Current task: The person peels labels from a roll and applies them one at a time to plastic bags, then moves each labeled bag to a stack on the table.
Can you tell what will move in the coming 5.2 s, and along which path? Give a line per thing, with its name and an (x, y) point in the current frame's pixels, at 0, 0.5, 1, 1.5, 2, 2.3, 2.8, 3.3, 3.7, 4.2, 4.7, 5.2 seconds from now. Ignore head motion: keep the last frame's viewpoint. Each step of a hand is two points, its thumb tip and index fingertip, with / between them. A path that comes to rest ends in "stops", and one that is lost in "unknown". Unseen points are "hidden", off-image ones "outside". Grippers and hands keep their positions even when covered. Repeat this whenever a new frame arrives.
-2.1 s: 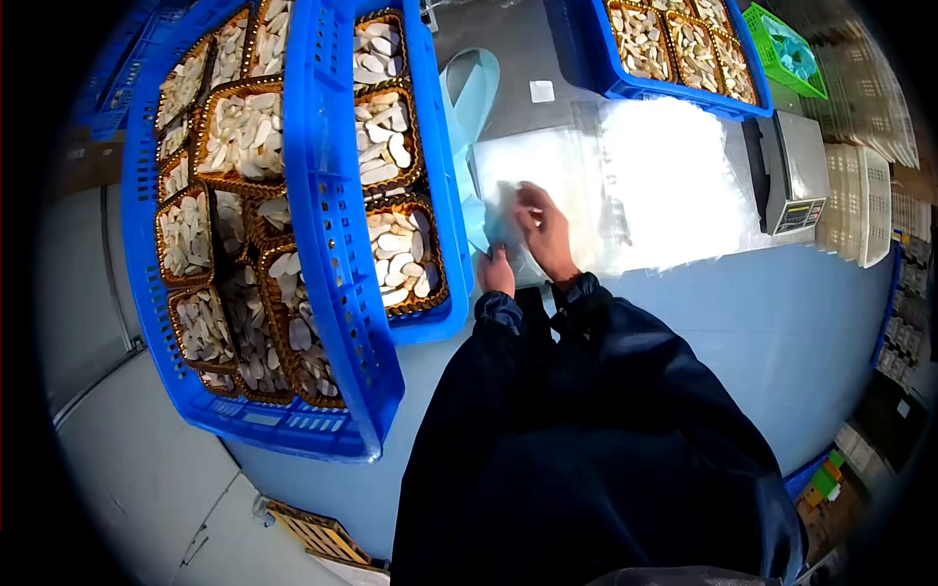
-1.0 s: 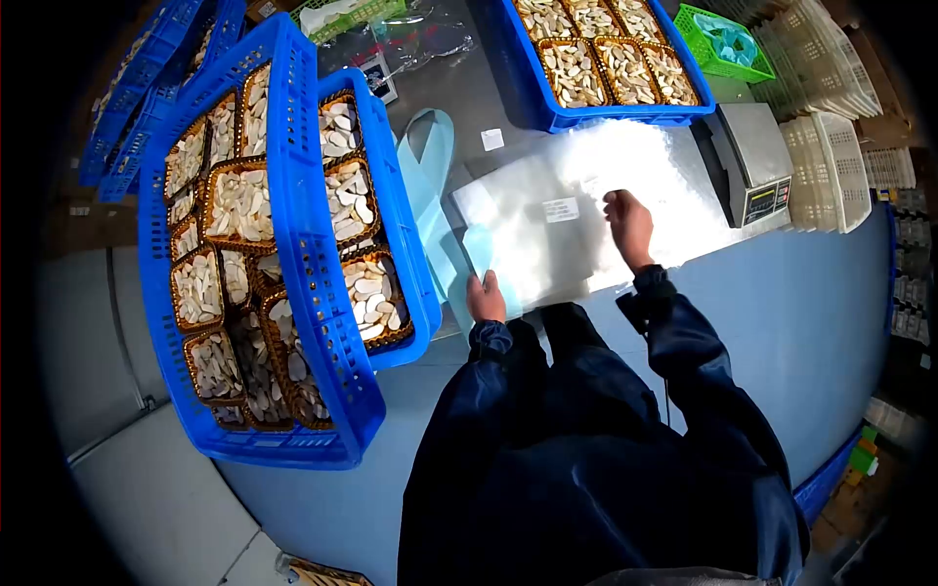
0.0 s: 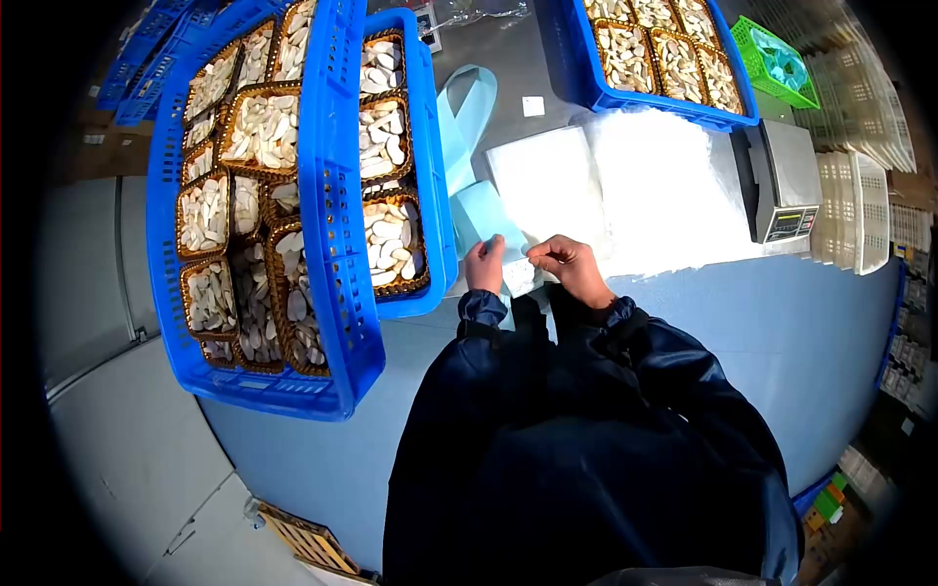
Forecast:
clear plastic bag: (548, 195) (548, 195) (548, 195) (548, 195) (551, 200) (616, 192) (667, 189) (667, 189) (667, 189) (667, 189) (667, 189) hidden
clear plastic bag: hidden hidden hidden hidden hidden hidden (545, 202) (545, 202) (545, 202) (545, 202) (543, 201) (578, 204)
small white label: (519, 272) (549, 202) (553, 194) (560, 192) (567, 190) (613, 184) hidden hidden hidden hidden hidden hidden
small white label: hidden hidden hidden hidden hidden hidden (525, 280) (557, 204) (548, 204) (547, 206) (550, 203) (586, 197)
right hand: (534, 259)/(530, 248) (561, 191)/(564, 188) (560, 196)/(565, 182) (562, 199)/(561, 176) (586, 190)/(603, 191) (645, 182)/(643, 183) (539, 266)/(534, 251) (571, 192)/(572, 191) (551, 195)/(553, 186) (559, 195)/(562, 172) (581, 188)/(588, 176) (639, 181)/(639, 186)

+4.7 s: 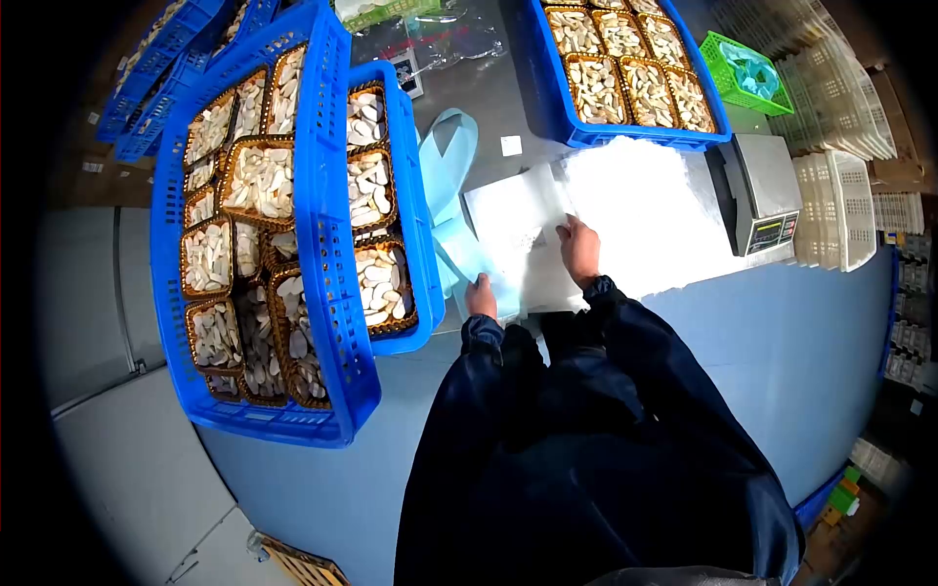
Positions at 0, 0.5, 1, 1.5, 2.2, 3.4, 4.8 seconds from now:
clear plastic bag: (525, 237) (557, 237) (549, 236) (528, 244) (642, 215) stops
small white label: (531, 239) (563, 231) (546, 238) (530, 244) hidden hidden hidden
small white label: hidden hidden hidden hidden (488, 316) (523, 246) (526, 246)
left hand: (478, 267)/(482, 274) (474, 269)/(480, 272) (459, 268)/(452, 274) (453, 279)/(439, 279) (451, 273)/(449, 272) (474, 250)/(471, 243) (482, 270)/(485, 269)
right hand: (559, 222)/(566, 210) (613, 211)/(614, 216) (588, 218)/(585, 222) (565, 225)/(564, 209) (501, 311)/(491, 297) (536, 236)/(536, 233) (540, 238)/(538, 235)

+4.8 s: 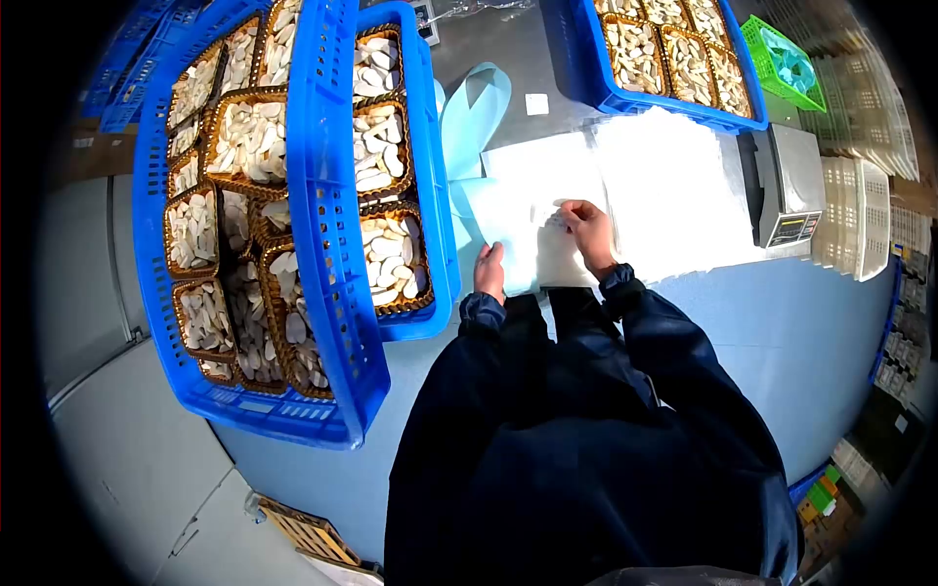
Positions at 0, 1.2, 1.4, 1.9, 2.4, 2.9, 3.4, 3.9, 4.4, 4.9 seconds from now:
clear plastic bag: (545, 207) (545, 207) (541, 208) (571, 208) (671, 193) (671, 193) (671, 193) (671, 193) (671, 193) hidden
clear plastic bag: hidden hidden hidden hidden (540, 207) (540, 207) (540, 207) (540, 207) (539, 208) (649, 194)
small white label: (548, 215) (549, 212) (547, 212) (572, 201) hidden hidden hidden hidden hidden hidden
small white label: hidden hidden hidden hidden (509, 288) (552, 212) (545, 208) (544, 209) (543, 210) (647, 185)
left hand: (498, 238)/(499, 236) (494, 240)/(499, 238) (493, 239)/(503, 234) (486, 240)/(493, 241) (473, 237)/(478, 239) (472, 246)/(475, 247) (497, 239)/(495, 239) (493, 238)/(495, 238) (496, 239)/(501, 235) (489, 238)/(492, 239)
right hand: (564, 207)/(562, 205) (569, 193)/(570, 168) (577, 194)/(601, 173) (616, 191)/(618, 196) (525, 285)/(518, 271) (572, 208)/(571, 203) (550, 202)/(551, 193) (543, 212)/(544, 190) (584, 185)/(589, 181) (680, 176)/(691, 184)

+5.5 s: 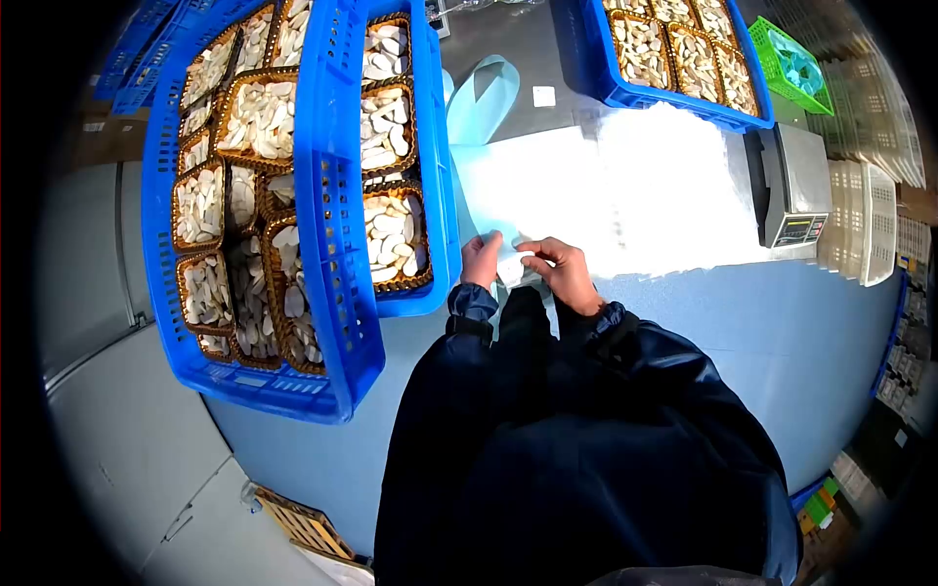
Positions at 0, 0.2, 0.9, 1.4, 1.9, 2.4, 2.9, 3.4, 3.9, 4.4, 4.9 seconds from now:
clear plastic bag: (545, 193) (545, 193) (545, 193) (545, 193) (546, 199) (641, 193) (676, 187) stops
small white label: (510, 270) (514, 261) (547, 201) (547, 206) (553, 197) hidden hidden hidden hidden hidden hidden
small white label: hidden hidden hidden hidden hidden hidden (511, 278) (504, 278) (536, 207) stops
left hand: (496, 225)/(500, 229) (491, 225)/(493, 232) (495, 228)/(493, 227) (489, 229)/(492, 230) (496, 226)/(495, 227) (489, 222)/(485, 227) (480, 226)/(470, 234) (476, 222)/(465, 229) (482, 224)/(485, 225) (483, 226)/(484, 227) (482, 229)/(486, 233)
right hand: (528, 257)/(524, 245) (538, 242)/(537, 234) (550, 198)/(554, 187) (569, 185)/(577, 161) (591, 182)/(597, 186) (632, 181)/(655, 154) (532, 255)/(528, 251) (515, 264)/(507, 251) (554, 195)/(554, 192) (547, 200)/(549, 188) (571, 178)/(579, 154)

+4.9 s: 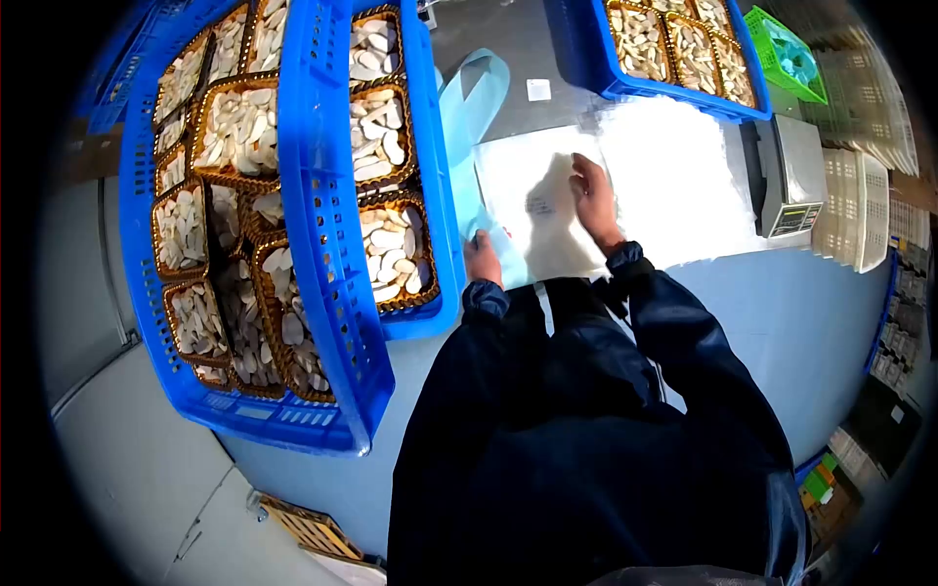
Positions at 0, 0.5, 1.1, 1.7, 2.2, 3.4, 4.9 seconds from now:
clear plastic bag: (538, 202) (547, 202) (676, 184) (676, 184) (676, 184) (676, 184) hidden
clear plastic bag: hidden hidden (545, 202) (545, 202) (545, 202) (544, 200) (674, 182)
small white label: hidden hidden hidden (513, 276) (537, 207) (550, 202) hidden
left hand: (478, 229)/(481, 233) (481, 221)/(485, 221) (477, 215)/(464, 223) (477, 226)/(476, 231) (490, 225)/(488, 226) (487, 221)/(483, 222) (492, 226)/(494, 228)
right hand: (572, 175)/(578, 151) (595, 181)/(599, 186) (568, 252)/(568, 232) (541, 253)/(538, 247) (547, 195)/(550, 191) (585, 179)/(594, 182) (532, 255)/(530, 249)

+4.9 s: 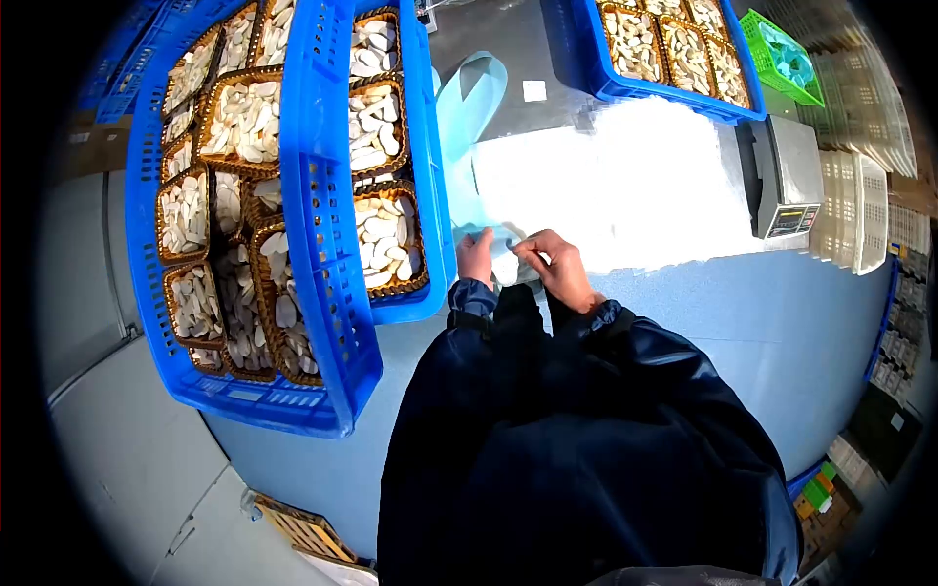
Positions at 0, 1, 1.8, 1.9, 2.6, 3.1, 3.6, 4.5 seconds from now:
clear plastic bag: (535, 193) (535, 193) (535, 199) (539, 200) (669, 182) stops
small white label: (506, 267) (533, 200) (530, 205) (541, 203) hidden hidden hidden hidden
small white label: hidden hidden hidden hidden hidden (505, 263) (549, 202) hidden
left hand: (486, 223)/(489, 225) (480, 223)/(476, 227) (478, 222)/(473, 219) (475, 219)/(461, 214) (479, 212)/(477, 219) (488, 220)/(492, 231) (489, 219)/(490, 225) (500, 216)/(498, 220)
right hand: (524, 250)/(522, 243) (542, 196)/(541, 184) (573, 178)/(591, 179) (583, 173)/(591, 180) (562, 240)/(554, 218) (519, 254)/(514, 238) (569, 195)/(569, 190) (537, 210)/(542, 186)

